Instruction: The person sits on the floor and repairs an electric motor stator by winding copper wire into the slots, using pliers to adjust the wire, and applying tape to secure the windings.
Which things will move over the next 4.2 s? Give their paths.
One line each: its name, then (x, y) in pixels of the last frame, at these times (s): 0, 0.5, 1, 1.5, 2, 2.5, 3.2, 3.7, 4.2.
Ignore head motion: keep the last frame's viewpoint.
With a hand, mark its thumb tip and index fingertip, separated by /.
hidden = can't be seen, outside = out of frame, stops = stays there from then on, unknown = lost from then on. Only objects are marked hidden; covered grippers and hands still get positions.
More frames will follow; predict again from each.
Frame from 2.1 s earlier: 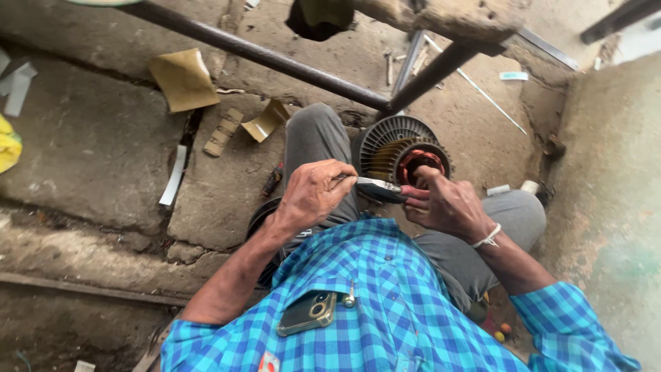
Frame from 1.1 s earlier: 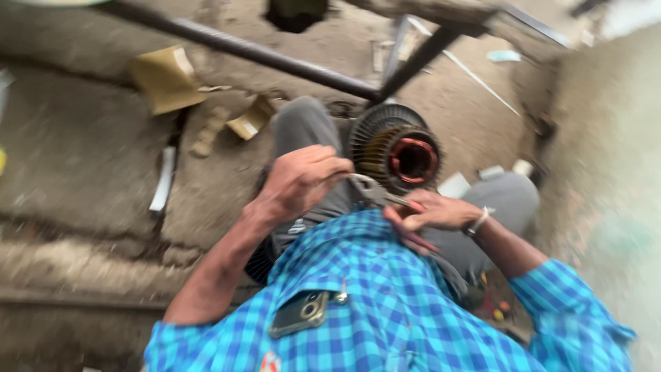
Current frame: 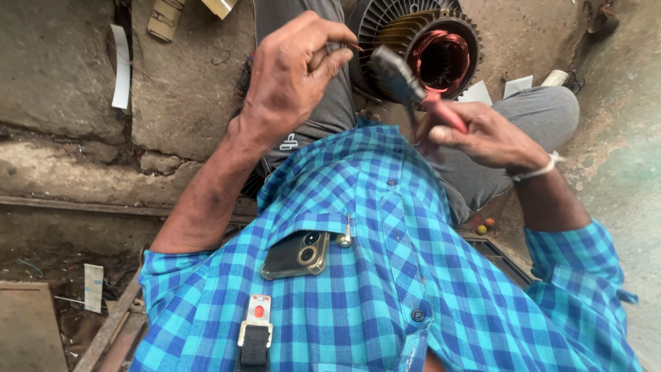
red-handled pliers: (413, 89) (430, 53) (424, 63) (422, 84) (424, 63) (416, 69) (411, 81) (409, 101) (396, 52)
short thin copper wire: (356, 45) (353, 45) (356, 53) (350, 50) (356, 56) (357, 56) (358, 56) (361, 35) (364, 12)
left hand: (352, 55)/(351, 40) (341, 52)/(344, 39) (350, 61)/(353, 50) (339, 51)/(341, 45) (345, 57)/(348, 55) (345, 60)/(342, 56) (355, 64)/(356, 52) (355, 71)/(356, 62) (356, 26)/(359, 10)
right hand: (432, 138)/(425, 139) (451, 92)/(454, 56) (454, 97)/(463, 66) (438, 123)/(434, 117) (453, 102)/(477, 69) (436, 100)/(467, 76) (437, 108)/(447, 89) (438, 130)/(431, 139) (397, 101)/(386, 91)

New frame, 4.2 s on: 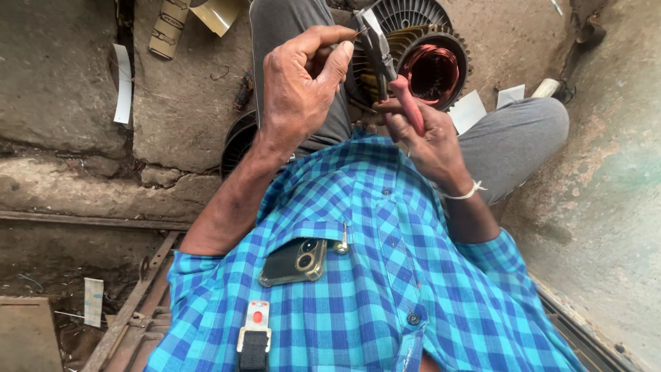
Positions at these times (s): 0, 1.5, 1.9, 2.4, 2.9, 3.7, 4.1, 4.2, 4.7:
red-handled pliers: (388, 68) (371, 69) (373, 59) (398, 44) (421, 70) (419, 107) (530, 71) hidden hidden
short thin copper wire: (357, 33) (342, 36) (329, 16) (332, 31) (348, 68) hidden hidden hidden hidden
left hand: (350, 46)/(353, 31) (343, 42)/(339, 30) (319, 25)/(317, 15) (326, 38)/(324, 32) (339, 69)/(341, 66) (350, 83)/(347, 77) (336, 72)/(330, 66) (345, 76)/(341, 69) (368, 68)/(376, 68)
right hand: (390, 114)/(380, 105) (378, 109)/(380, 87) (375, 107)/(383, 107) (400, 83)/(394, 94) (479, 77)/(483, 44) (454, 131)/(450, 117) (518, 67)/(510, 85) (500, 52)/(488, 72) (518, 29)/(529, 22)

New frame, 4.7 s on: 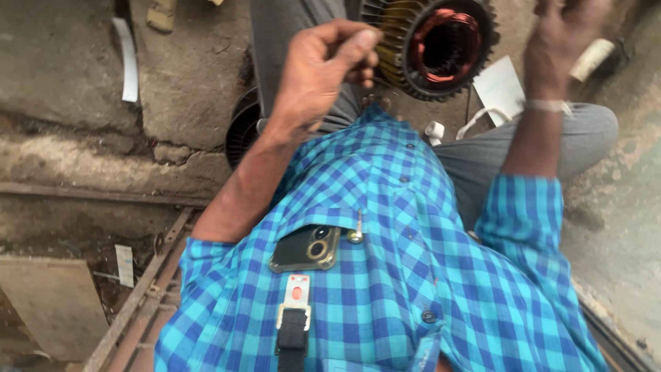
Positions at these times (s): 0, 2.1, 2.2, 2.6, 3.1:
left hand: (368, 39)/(379, 38) outside outside outside outside
right hand: outside (629, 101)/(605, 89) (625, 111)/(601, 100) (573, 47)/(556, 43) (526, 175)/(513, 160)

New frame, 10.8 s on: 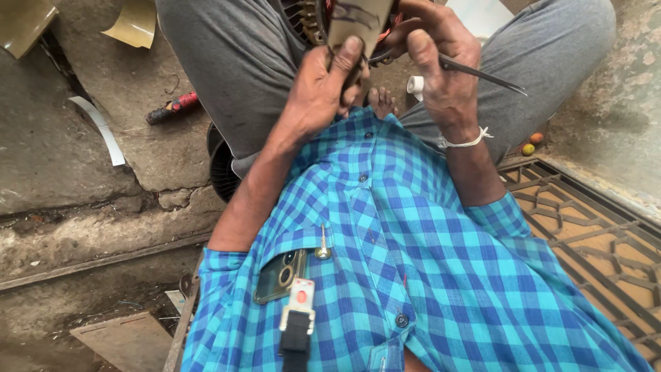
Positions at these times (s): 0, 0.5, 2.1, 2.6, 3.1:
tan insulation paper with black print: (358, 23) (397, 48) (448, 6) outside (448, 2)
long black scissors: (465, 69) (525, 40) (510, 15) (556, 9) (503, 8)
motor stator with copper windings: (333, 14) (333, 14) (374, 9) (380, 0) (374, 6)
left hand: (352, 44)/(360, 80) (360, 54)/(381, 59) (367, 65)/outside (400, 51)/outside (418, 45)/outside
right hand: (415, 41)/(406, 12) (447, 9)/(445, 7) (470, 0)/outside outside outside/(469, 7)

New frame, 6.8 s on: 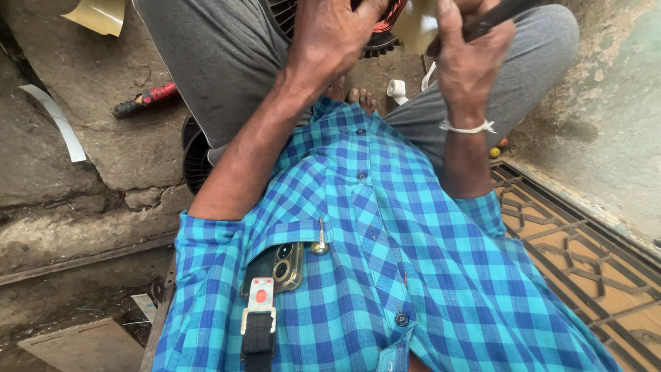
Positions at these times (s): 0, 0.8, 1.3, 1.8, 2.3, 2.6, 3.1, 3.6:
tan insulation paper with black print: (417, 23) outside (409, 2) (411, 4) (422, 8) (410, 11) (401, 25) (404, 32)
long black scissors: (487, 19) (418, 48) (403, 50) (407, 47) (416, 46) (410, 49) (405, 56) (407, 65)
motor stator with copper windings: (356, 16) (320, 4) stops
left hand: outside outside outside (405, 4)/outside (414, 18)/outside (409, 6)/outside outside (410, 12)/outside
right hand: (440, 2)/(448, 14) (381, 115)/(395, 62) (373, 121)/(384, 60) (376, 115)/(389, 63) (381, 108)/(397, 52) (379, 111)/(397, 52) (379, 114)/(416, 43) (382, 109)/(420, 42)

